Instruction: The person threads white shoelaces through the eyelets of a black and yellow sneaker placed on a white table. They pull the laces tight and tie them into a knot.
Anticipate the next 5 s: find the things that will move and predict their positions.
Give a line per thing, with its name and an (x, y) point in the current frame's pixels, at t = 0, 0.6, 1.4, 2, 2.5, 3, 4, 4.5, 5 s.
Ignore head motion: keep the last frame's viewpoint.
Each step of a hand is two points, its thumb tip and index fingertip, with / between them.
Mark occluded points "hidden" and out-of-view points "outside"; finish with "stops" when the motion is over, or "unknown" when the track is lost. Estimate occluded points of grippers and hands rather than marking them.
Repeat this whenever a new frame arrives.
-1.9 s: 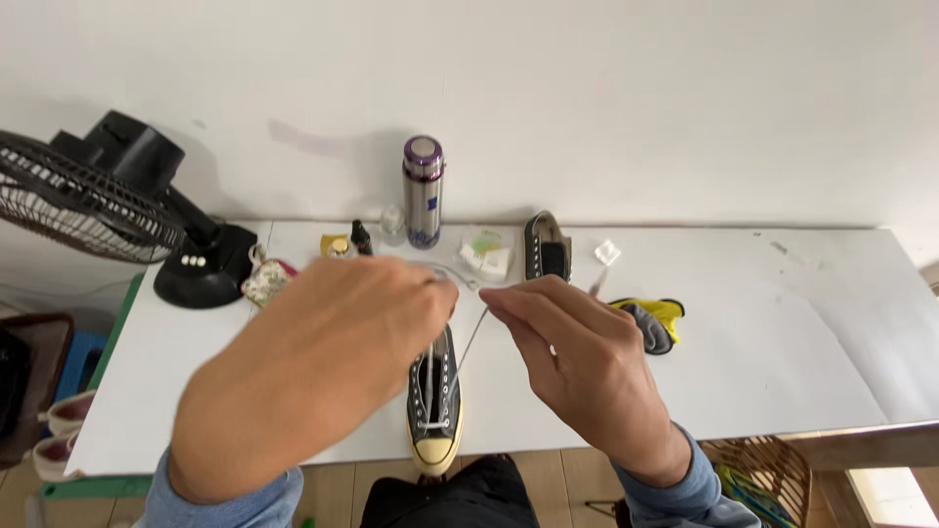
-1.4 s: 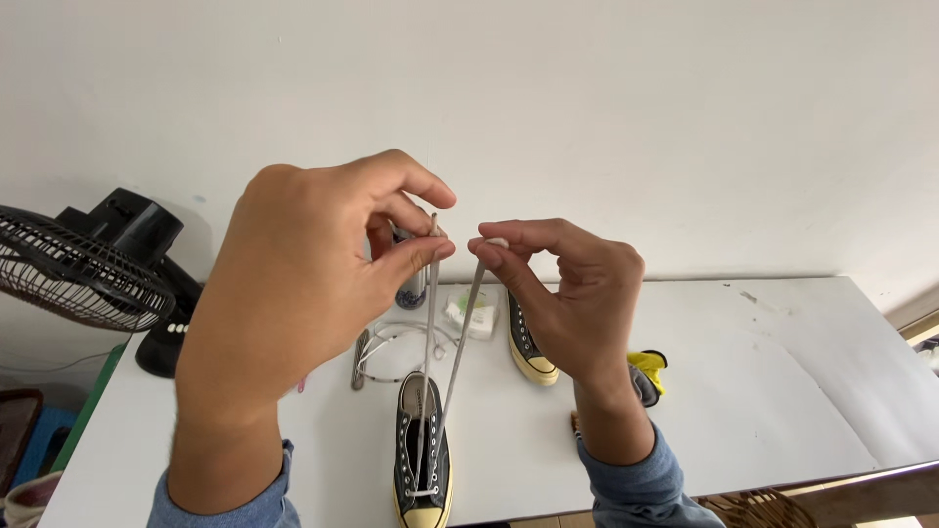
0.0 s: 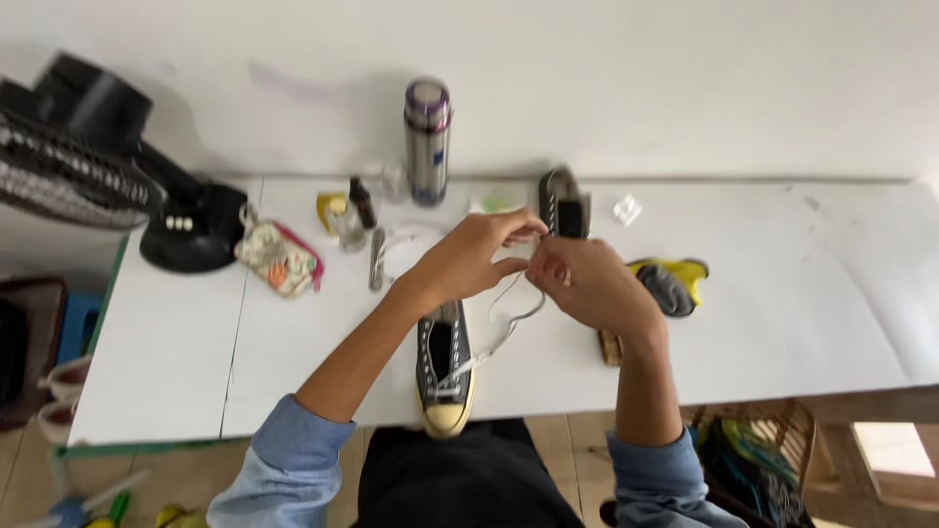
black sneaker with yellow toe cap: (445, 361) (439, 345) (440, 342) (436, 336) (437, 338) (438, 334) (445, 354) stops
white shoelace: (491, 349) (484, 352) (473, 374) (454, 388) (452, 390) (458, 377) (471, 408) (495, 445) (515, 411)
left hand: (527, 266)/(542, 234) (437, 402)/(435, 395) (438, 399)/(430, 397) (443, 403)/(442, 362) (447, 411)/(436, 384) (443, 393)/(437, 395) (470, 353)/(480, 343) (510, 167)/(495, 167) (588, 118)/(559, 93)
right hand: (536, 279)/(540, 273) (447, 390)/(443, 379) (445, 395)/(457, 394) (451, 382)/(457, 382) (462, 380)/(460, 377) (470, 369)/(472, 360) (523, 360)/(515, 348) (544, 185)/(554, 164) (577, 106)/(573, 102)

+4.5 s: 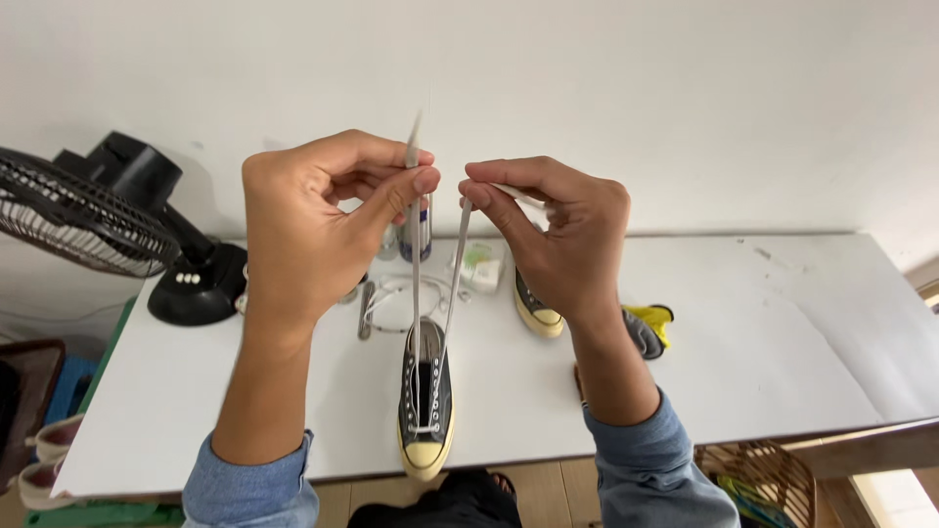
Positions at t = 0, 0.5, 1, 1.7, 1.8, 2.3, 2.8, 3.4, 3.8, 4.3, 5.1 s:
white shoelace: (436, 374) (446, 337) (465, 310) (437, 361) (439, 406) (421, 430) (416, 432) (398, 425) (412, 426) (407, 436) (415, 430)
left hand: (434, 169)/(428, 172) (468, 133)/(457, 124) (492, 139)/(481, 127) (230, 417)/(234, 433) (340, 411)/(332, 424) (406, 422)/(406, 415) (407, 423)/(408, 418) (280, 441)/(273, 430) (404, 422)/(395, 430) (334, 510)/(318, 526) (405, 438)/(398, 452)
right hand: (465, 188)/(470, 175) (476, 136)/(475, 134) (504, 132)/(496, 139) (541, 258)/(535, 246) (509, 311)/(506, 313) (426, 414)/(430, 423) (419, 432)/(418, 424) (425, 441)/(421, 429) (428, 441)/(425, 429) (435, 443)/(429, 429) (430, 433)/(439, 428)

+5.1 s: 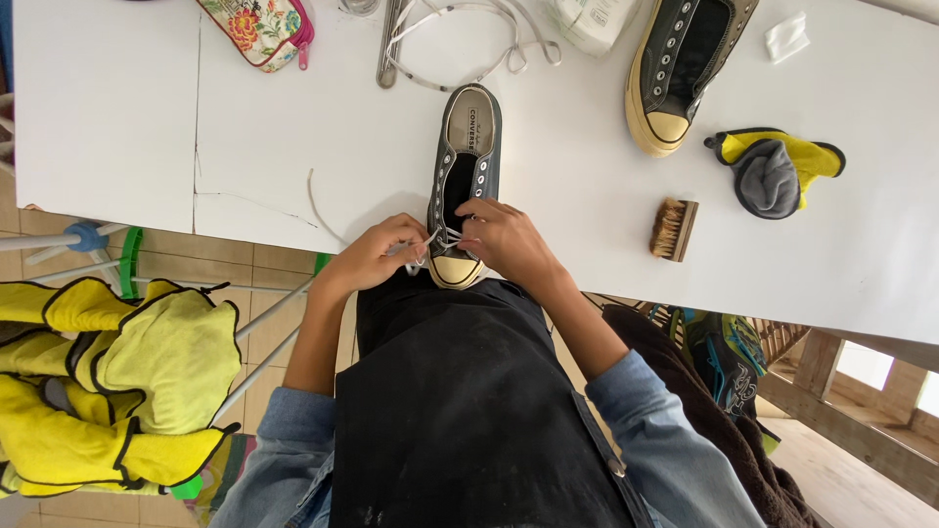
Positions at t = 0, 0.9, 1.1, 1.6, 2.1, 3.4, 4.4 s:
white shoelace: (440, 239) (451, 251) (435, 245) (450, 242) (465, 241) (496, 230) (493, 231)
left hand: (427, 249)/(416, 262) (462, 313)/(448, 313) (353, 196)/(351, 206) (428, 263)/(424, 260) (469, 229)/(463, 234) (471, 246)/(457, 242) (473, 247)/(466, 235)
right hand: (458, 244)/(471, 240) (505, 309)/(506, 342) (523, 295)/(522, 327) (485, 250)/(483, 270) (482, 215)/(477, 203) (607, 213)/(615, 202) (557, 237)/(568, 247)

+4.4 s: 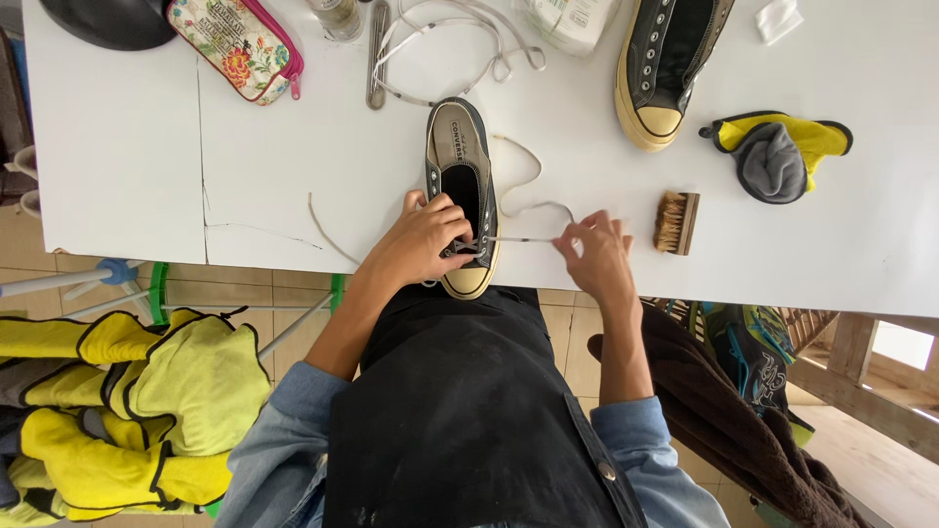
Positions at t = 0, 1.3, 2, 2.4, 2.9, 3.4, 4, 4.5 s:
black sneaker with yellow toe cap: (462, 198) (464, 221) (464, 221) (464, 221) (464, 221) (464, 221) (464, 221) (457, 200)
white shoelace: (491, 239) (490, 417) outside outside hidden hidden (474, 231) (476, 242)
left hand: (470, 257)/(463, 246) (345, 303)/(424, 317) unknown
right hand: (555, 241)/(567, 250) (603, 315)/(561, 291) unknown

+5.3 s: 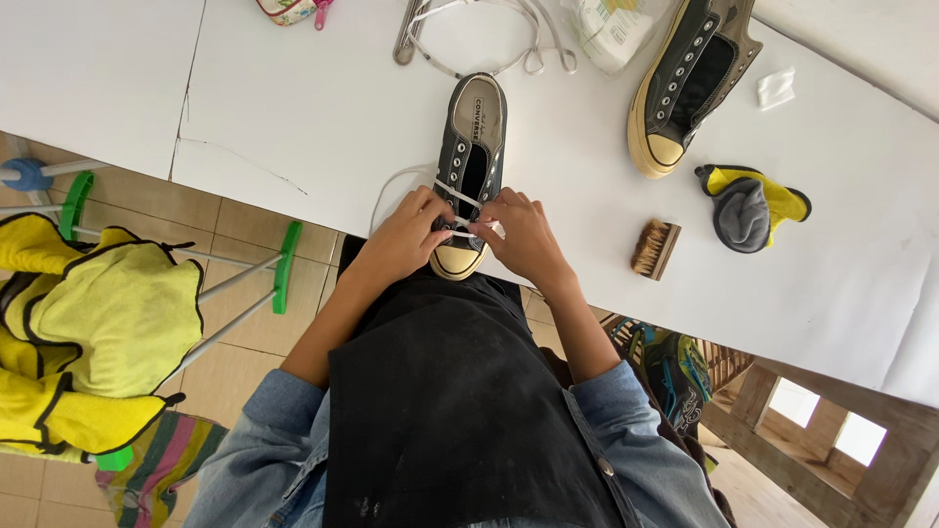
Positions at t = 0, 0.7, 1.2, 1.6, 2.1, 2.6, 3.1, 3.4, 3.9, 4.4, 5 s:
black sneaker with yellow toe cap: (469, 176) (469, 176) (470, 179) (470, 179) (470, 179) (472, 178) (477, 195) stops
white shoelace: (465, 224) (469, 229) (460, 222) (454, 239) (458, 225) (480, 225) (465, 227) (473, 239) (602, 395) outside outside
left hand: (454, 240)/(452, 220) (454, 230)/(444, 225) (330, 186)/(329, 187) (372, 397)/(382, 387) (427, 246)/(417, 202) (447, 224)/(437, 230) (438, 211)/(439, 227) (446, 264)/(443, 287) (552, 321)/(556, 354) unknown
right hand: (475, 230)/(484, 226) (492, 223)/(490, 235) (511, 225)/(520, 197) (482, 253)/(489, 236) (477, 224)/(482, 221) (565, 244)/(555, 200) (485, 217)/(488, 232) (509, 257)/(497, 261) (848, 300)/(877, 297) unknown

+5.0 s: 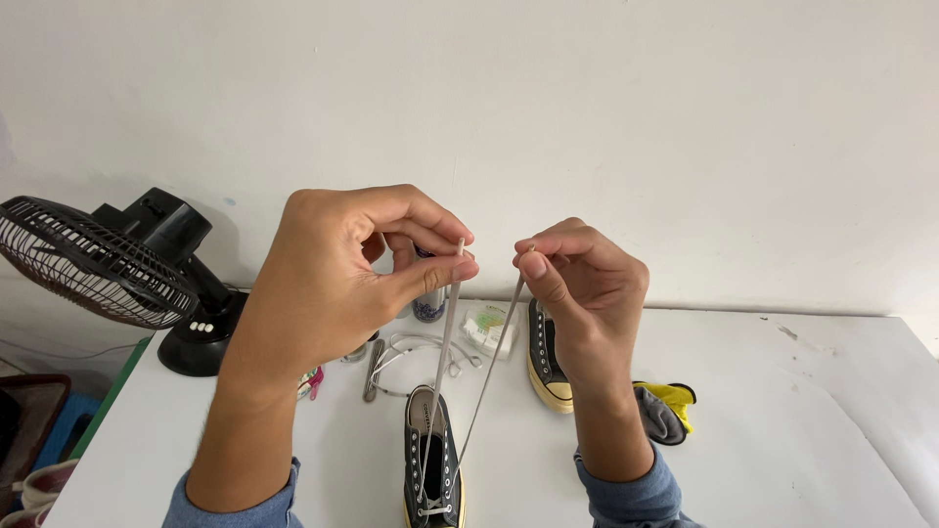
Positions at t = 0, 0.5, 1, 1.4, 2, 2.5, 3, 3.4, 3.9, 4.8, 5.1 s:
white shoelace: (455, 462) (460, 456) (461, 446) (453, 433) (447, 493) (428, 499) (425, 504) (432, 511) (429, 500) (433, 506) (430, 512)
left hand: (480, 265)/(465, 247) (484, 253)/(468, 240) (481, 243)/(458, 240) (440, 227)/(419, 220) outside/(350, 515) outside/(426, 521) outside outside/(420, 527) outside/(412, 505) outside/(423, 504) outside/(417, 526)
right hand: (526, 255)/(525, 256) (529, 258)/(528, 262) (530, 254)/(525, 264) (531, 253)/(522, 262) outside (440, 484)/(429, 472) (434, 508)/(445, 514) (438, 505)/(446, 511) (451, 484)/(448, 463) (452, 501)/(456, 506) (454, 495)/(457, 496)

